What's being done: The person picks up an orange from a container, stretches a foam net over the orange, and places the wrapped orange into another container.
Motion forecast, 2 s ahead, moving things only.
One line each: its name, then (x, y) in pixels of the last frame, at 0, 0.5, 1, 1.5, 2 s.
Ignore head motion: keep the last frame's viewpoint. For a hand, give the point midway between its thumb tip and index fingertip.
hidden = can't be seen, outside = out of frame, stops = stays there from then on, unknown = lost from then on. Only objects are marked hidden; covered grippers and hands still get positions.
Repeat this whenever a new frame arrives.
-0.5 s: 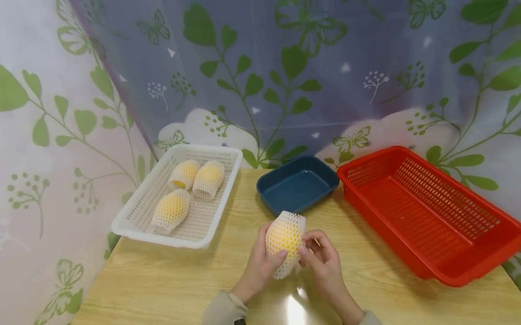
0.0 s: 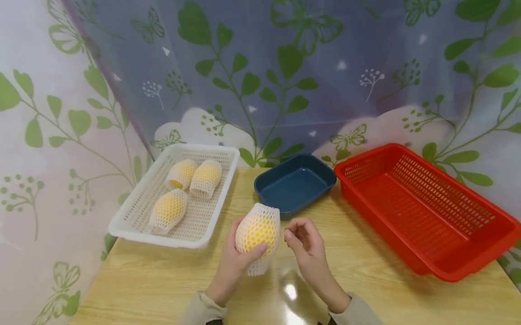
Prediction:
orange in white foam net: (258, 237) (210, 224) (187, 198) (200, 201) (204, 207)
left hand: (261, 225) (216, 214) (193, 195) (202, 197) (203, 203)
right hand: (286, 227) (247, 211) (224, 206) (220, 209) (221, 210)

